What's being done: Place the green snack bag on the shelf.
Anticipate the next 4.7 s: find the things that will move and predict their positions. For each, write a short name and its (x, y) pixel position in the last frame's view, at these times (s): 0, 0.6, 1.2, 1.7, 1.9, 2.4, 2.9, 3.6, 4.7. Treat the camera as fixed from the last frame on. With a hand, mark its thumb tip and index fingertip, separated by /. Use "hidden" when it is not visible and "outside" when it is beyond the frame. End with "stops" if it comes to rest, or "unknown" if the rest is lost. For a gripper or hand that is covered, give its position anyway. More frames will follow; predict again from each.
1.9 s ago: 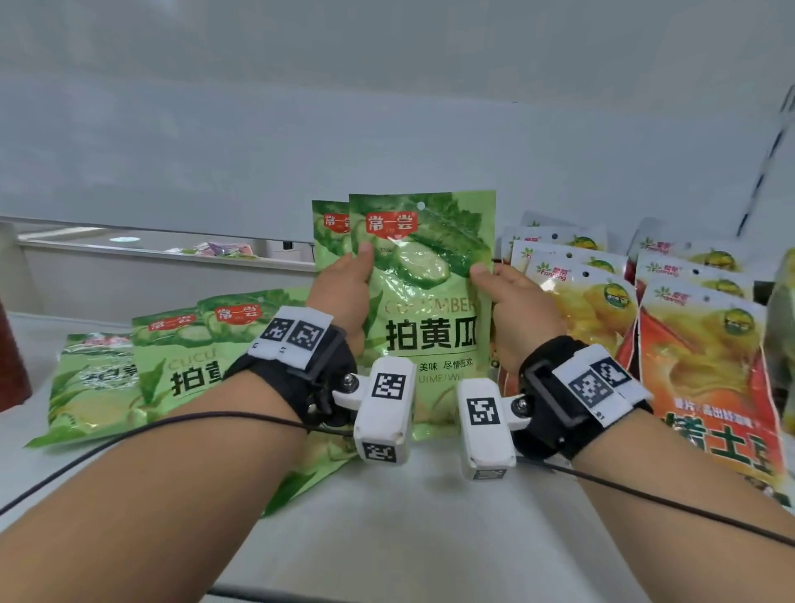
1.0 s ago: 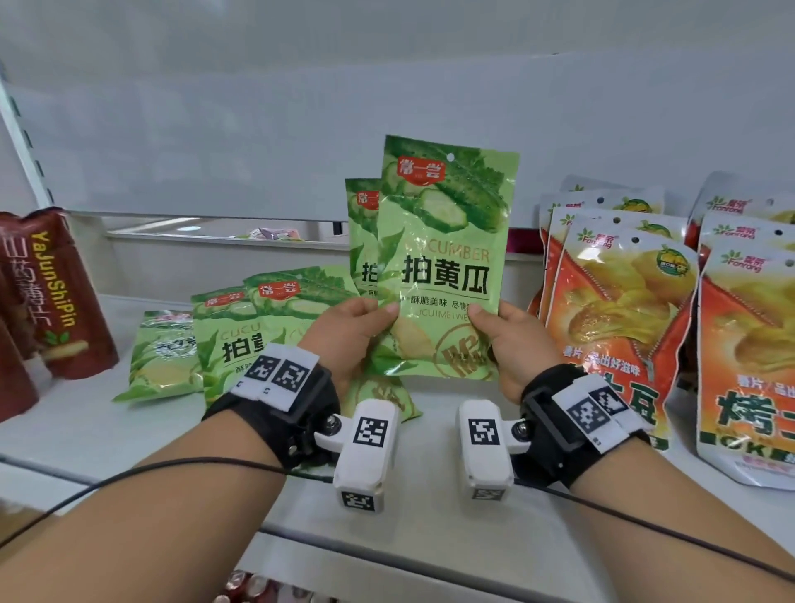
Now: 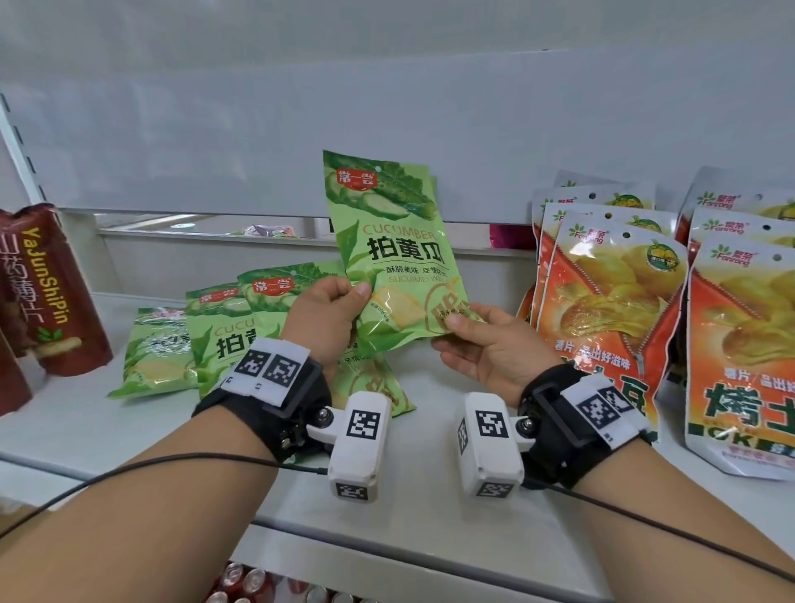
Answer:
green cucumber snack bag: (395, 252) (389, 240) (436, 255) (458, 263) (436, 280) (451, 285) (433, 266) (429, 378) (429, 378)
green cucumber snack bag: (363, 235) (363, 235) (363, 235) (363, 235) (363, 235) (363, 235) (363, 235) (363, 235) (363, 186)
left hand: (366, 284)/(360, 303) (381, 275)/(377, 287) (391, 294)/(390, 293) (413, 314)/(396, 296) (403, 282)/(401, 271) (408, 296)/(415, 278) (388, 244)/(422, 255) (346, 248)/(375, 274) (341, 194)/(334, 189)
right hand: (444, 318)/(450, 304) (438, 294)/(456, 282) (469, 284)/(448, 280) (482, 287)/(474, 279) (473, 288)/(466, 281) (514, 253)/(505, 251) (426, 298)/(444, 277) (458, 271)/(482, 234) (445, 164)/(436, 178)

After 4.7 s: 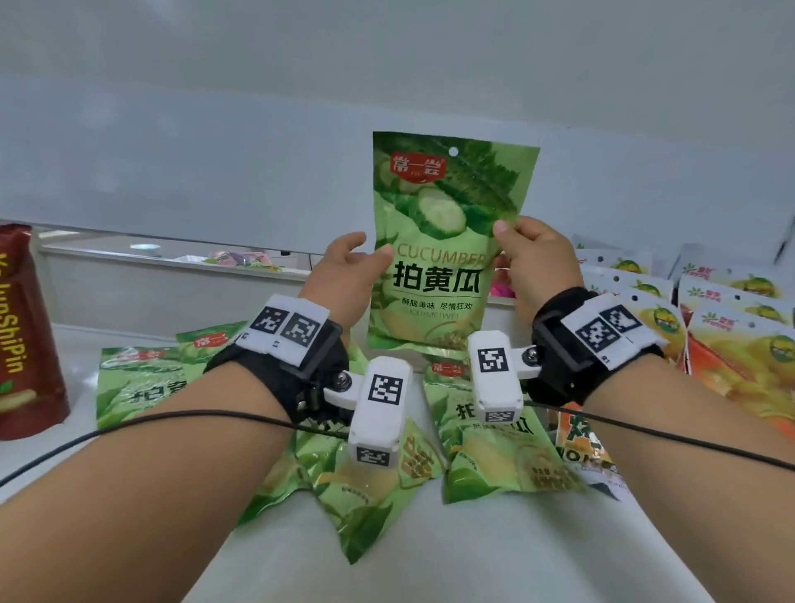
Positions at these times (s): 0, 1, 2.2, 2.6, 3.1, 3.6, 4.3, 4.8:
green cucumber snack bag: (445, 245) (469, 310) (448, 307) (433, 276) (519, 300) (472, 294) (496, 318) (491, 327)
left hand: (388, 243)/(370, 233) (403, 326)/(413, 322) (411, 316)/(385, 324) (400, 313)/(385, 312) (410, 315)/(401, 311) (422, 337)/(416, 325) (424, 345)/(437, 326) (418, 315)/(436, 304)
right hand: (495, 223)/(492, 237) (483, 337)/(481, 330) (472, 373)/(460, 357) (476, 346)/(480, 343) (470, 372)/(463, 352) (475, 356)/(464, 350) (506, 340)/(501, 327) (536, 314)/(521, 314)

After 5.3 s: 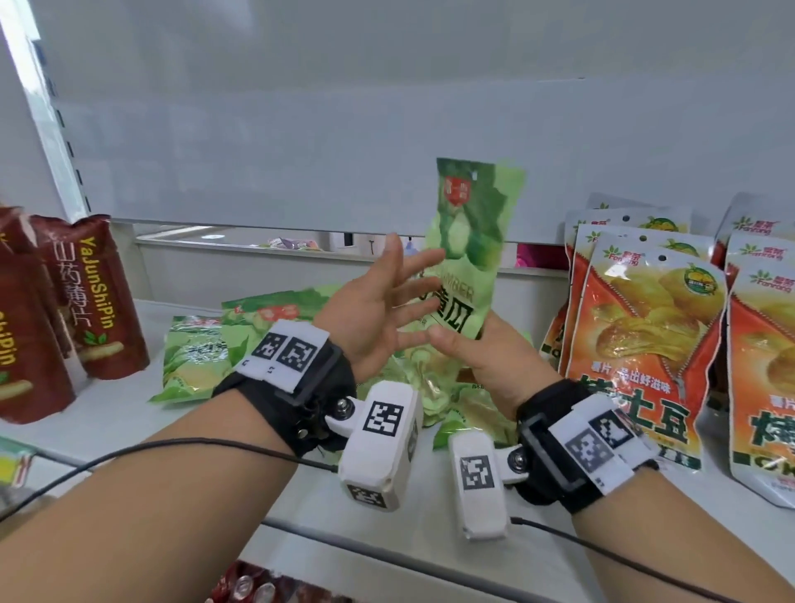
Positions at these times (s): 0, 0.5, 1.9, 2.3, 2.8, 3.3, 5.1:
green cucumber snack bag: (472, 408) (472, 408) (472, 408) (472, 408) (472, 408) (472, 408) (493, 338)
green cucumber snack bag: (467, 261) (469, 274) (480, 240) (461, 252) (457, 280) (455, 261) (455, 261)
green cucumber snack bag: (317, 323) (331, 385) (379, 260) (390, 263) (398, 278) (405, 282) (400, 218)
green cucumber snack bag: (255, 333) (255, 333) (255, 333) (255, 333) (255, 333) (255, 333) (293, 322)
left hand: (390, 238)/(444, 254) (288, 296)/(293, 296) (343, 236)/(348, 222) (363, 239)/(370, 229) (367, 265)/(368, 258) (371, 269)/(369, 259) (256, 325)/(265, 314)
right hand: (417, 326)/(430, 298) (465, 317)/(465, 302) (470, 287)/(469, 279) (440, 299)/(426, 280) (438, 301)/(440, 304) (447, 271)/(435, 304) (541, 296)/(545, 295)

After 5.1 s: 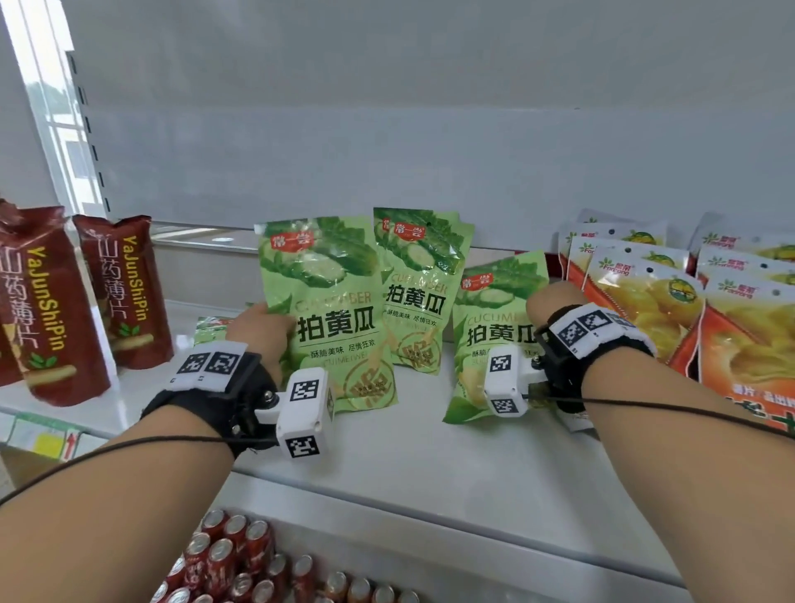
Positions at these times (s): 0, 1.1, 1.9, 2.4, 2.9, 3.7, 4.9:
green cucumber snack bag: (497, 333) (464, 291) (457, 292) (448, 269) (448, 269) (448, 269) hidden
green cucumber snack bag: (328, 313) (402, 311) (397, 316) (398, 304) stops
green cucumber snack bag: (211, 331) (211, 331) (211, 331) (243, 350) (212, 347) (181, 315) (340, 335)
green cucumber snack bag: (278, 294) (278, 294) (278, 294) (278, 294) (259, 334) (243, 296) (393, 338)
left hand: (285, 319)/(293, 309) (365, 299)/(373, 299) (365, 298)/(357, 291) (242, 304)/(247, 301) (215, 346)/(204, 353) (192, 319)/(195, 297) (364, 311)/(359, 324)
right hand: (538, 298)/(542, 298) (457, 274)/(450, 284) (454, 258)/(472, 267) (321, 301)/(320, 301) (286, 330)/(286, 329) (276, 316)/(288, 314) (415, 364)/(420, 353)

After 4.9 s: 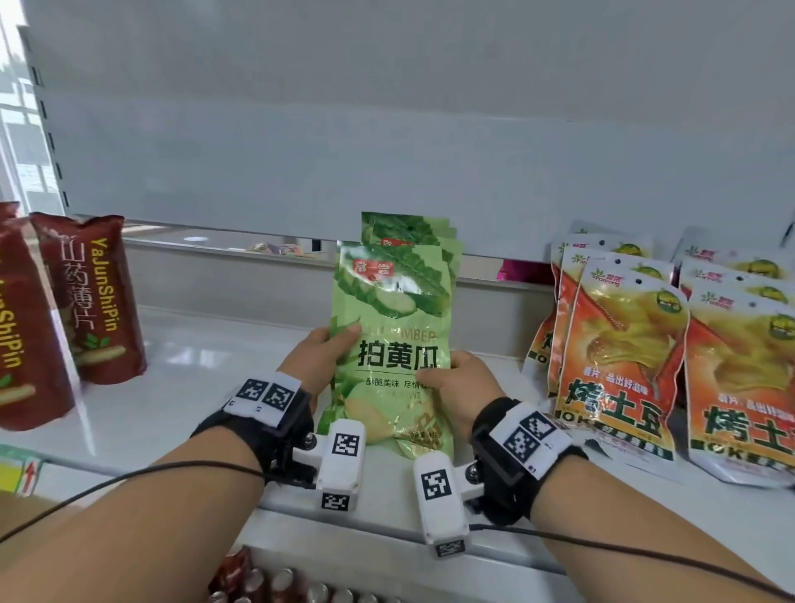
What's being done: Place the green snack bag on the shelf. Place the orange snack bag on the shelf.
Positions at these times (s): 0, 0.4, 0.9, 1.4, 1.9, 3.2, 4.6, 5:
green cucumber snack bag: (338, 348) (338, 345) (337, 331) (423, 266) (423, 260) stops
green cucumber snack bag: (393, 351) (386, 358) (378, 347) (363, 333) (364, 328) stops
orange potato snack bag: (621, 361) (621, 361) (621, 361) (621, 361) (621, 361) (615, 360) (524, 316) (546, 292)
left hand: (362, 322)/(353, 334) (366, 352)/(353, 329) (358, 344)/(354, 312) (344, 331)/(346, 298) (336, 306)/(307, 276) (578, 330)/(541, 315) (482, 320)/(492, 319) (499, 339)/(505, 336)
right hand: (414, 376)/(417, 365) (400, 370)/(447, 336) (383, 360)/(405, 324) (362, 342)/(400, 303) (384, 320)/(434, 301) (662, 328)/(671, 319) (554, 346)/(554, 343) (563, 333)/(565, 330)

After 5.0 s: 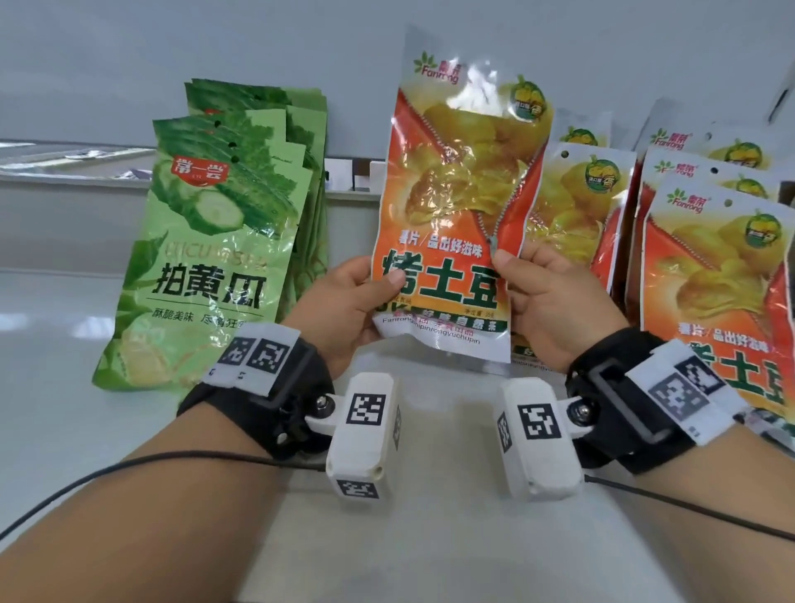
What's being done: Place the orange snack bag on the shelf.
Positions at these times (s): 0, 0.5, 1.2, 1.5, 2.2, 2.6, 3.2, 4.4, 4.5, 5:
orange potato snack bag: (460, 199) (454, 172) (470, 165) (393, 164) (430, 186) (445, 229) (464, 239) (463, 269) (441, 277) (422, 349)
left hand: (401, 274)/(412, 269) (414, 315)/(422, 262) (411, 276)/(377, 225) (460, 277)/(413, 227) (362, 240)/(396, 243) (399, 263)/(418, 254) (407, 231)/(429, 239) (413, 286)/(406, 272) (399, 285)/(392, 272) (439, 279)/(406, 246)
right hand: (487, 259)/(489, 254) (477, 268)/(485, 249) (484, 260)/(498, 239) (490, 245)/(437, 245) (473, 265)/(466, 244) (480, 262)/(481, 242) (543, 189)/(485, 199) (509, 218)/(508, 207) (532, 212)/(541, 200) (595, 244)/(613, 225)

